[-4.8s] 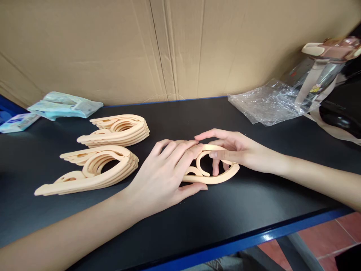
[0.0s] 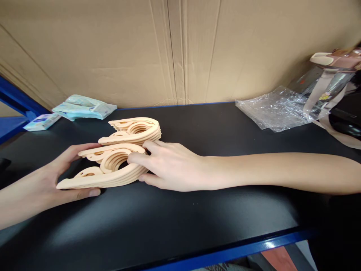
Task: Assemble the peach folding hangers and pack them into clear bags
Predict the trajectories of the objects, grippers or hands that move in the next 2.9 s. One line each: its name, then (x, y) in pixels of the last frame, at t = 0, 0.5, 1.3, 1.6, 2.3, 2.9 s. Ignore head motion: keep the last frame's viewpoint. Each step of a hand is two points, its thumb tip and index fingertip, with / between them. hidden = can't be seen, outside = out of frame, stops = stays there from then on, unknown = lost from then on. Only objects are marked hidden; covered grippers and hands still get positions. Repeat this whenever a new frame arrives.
peach folding hanger: (106, 163) (106, 165) (199, 146) (207, 122) (206, 115) (207, 115)
stack of peach folding hangers: (108, 169) (108, 171) (199, 152) (207, 128) (206, 121) (207, 121)
left hand: (105, 180)/(102, 145) (101, 183)/(97, 154) (192, 170)/(176, 134) (199, 143)/(186, 113) (196, 135)/(184, 102) (191, 134)/(198, 100)
right hand: (142, 172)/(132, 166) (142, 172)/(130, 164) (218, 163)/(213, 151) (222, 138)/(217, 127) (219, 133)/(211, 104) (218, 126)/(212, 99)

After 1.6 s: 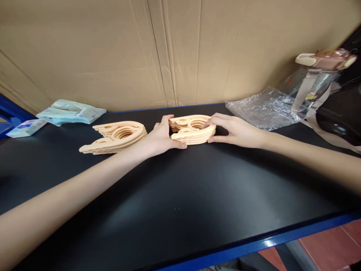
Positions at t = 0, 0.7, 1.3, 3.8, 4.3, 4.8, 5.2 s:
peach folding hanger: (192, 126) (192, 118) stops
clear plastic bag: (263, 108) (263, 108) (263, 108) hidden (236, 187) (221, 188) (219, 190)
left hand: (186, 146)/(174, 116) (183, 138)/(172, 105) (176, 138)/(186, 103) (108, 151)/(125, 113) (108, 151)/(126, 114) (106, 152)/(124, 115) (105, 153)/(118, 109)
right hand: (208, 141)/(204, 129) (205, 136)/(197, 107) (203, 129)/(198, 102) unknown

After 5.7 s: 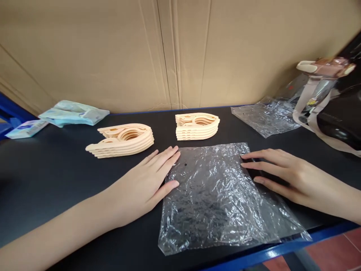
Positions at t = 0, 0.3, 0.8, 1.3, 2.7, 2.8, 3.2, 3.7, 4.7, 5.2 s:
peach folding hanger: (197, 120) (197, 120) (197, 120) (197, 120) (196, 120) (196, 120) (241, 122) (275, 165) (233, 161) (208, 164)
clear plastic bag: (220, 197) (215, 199) (216, 197) (217, 196) (212, 199) (212, 199) (212, 199) (211, 198) (212, 200) (214, 201)
left hand: (179, 183)/(181, 155) (179, 205)/(181, 155) (177, 226)/(179, 155) (176, 220)/(180, 154) (151, 173)/(173, 149) (151, 174)/(174, 150) (152, 173)/(172, 150) (153, 173)/(173, 151) (152, 172)/(174, 153) (155, 172)/(174, 153)
right hand: (258, 180)/(240, 169) (243, 211)/(218, 169) (216, 219)/(190, 174) (217, 211)/(194, 174) (198, 133)/(189, 105) (198, 133)/(190, 104) (240, 134)/(233, 99) (279, 180)/(260, 144) (255, 177)/(240, 141) (228, 174)/(220, 141)

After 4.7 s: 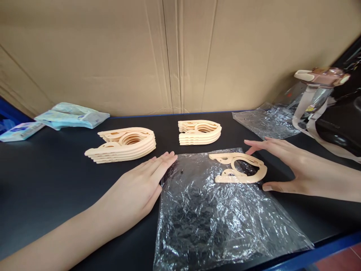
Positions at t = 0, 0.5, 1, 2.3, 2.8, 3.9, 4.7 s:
peach folding hanger: (238, 167) (213, 170) (201, 172) (194, 174) stops
peach folding hanger: (199, 126) (199, 126) (199, 126) (199, 126) (199, 126) (199, 127) (227, 129)
left hand: (155, 179)/(177, 158) (157, 178)/(177, 159) (160, 179)/(177, 159) (177, 201)/(179, 155) (179, 201)/(183, 158) (175, 205)/(179, 154) (176, 206)/(179, 155)
right hand: (261, 183)/(244, 146) (234, 181)/(225, 146) (232, 173)/(225, 150) (220, 177)/(213, 135) (217, 174)/(212, 136) (208, 143)/(201, 113) (224, 145)/(214, 102)

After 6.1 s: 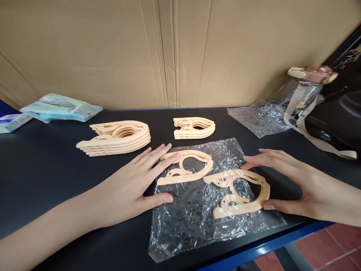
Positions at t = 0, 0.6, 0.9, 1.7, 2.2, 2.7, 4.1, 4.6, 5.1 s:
peach folding hanger: (238, 192) (229, 195) (228, 196) (226, 203) (227, 204) (206, 206) (191, 213) stops
right hand: (262, 200)/(244, 163) (250, 203)/(236, 168) (248, 205)/(229, 170) (249, 210)/(224, 186) (263, 203)/(244, 167) (243, 204)/(231, 172) (255, 208)/(233, 182) (229, 137)/(221, 121) (195, 138)/(189, 108)

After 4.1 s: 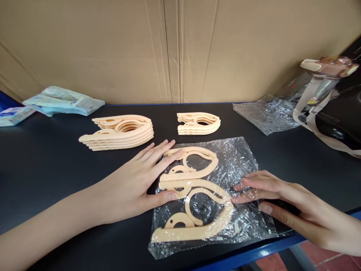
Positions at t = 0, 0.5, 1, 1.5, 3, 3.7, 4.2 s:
peach folding hanger: (197, 120) (197, 120) (197, 120) (228, 120) (222, 161) (194, 161) (190, 161)
left hand: (176, 195)/(184, 151) (175, 196)/(184, 151) (178, 195)/(183, 151) (175, 196)/(184, 151) (174, 195)/(173, 139) (175, 195)/(166, 132) (176, 193)/(171, 133)
right hand: (261, 207)/(240, 180) (235, 133)/(228, 115) (199, 134)/(192, 103) (228, 132)/(224, 95) (243, 173)/(236, 136) (220, 170)/(213, 135) (213, 172)/(210, 137)

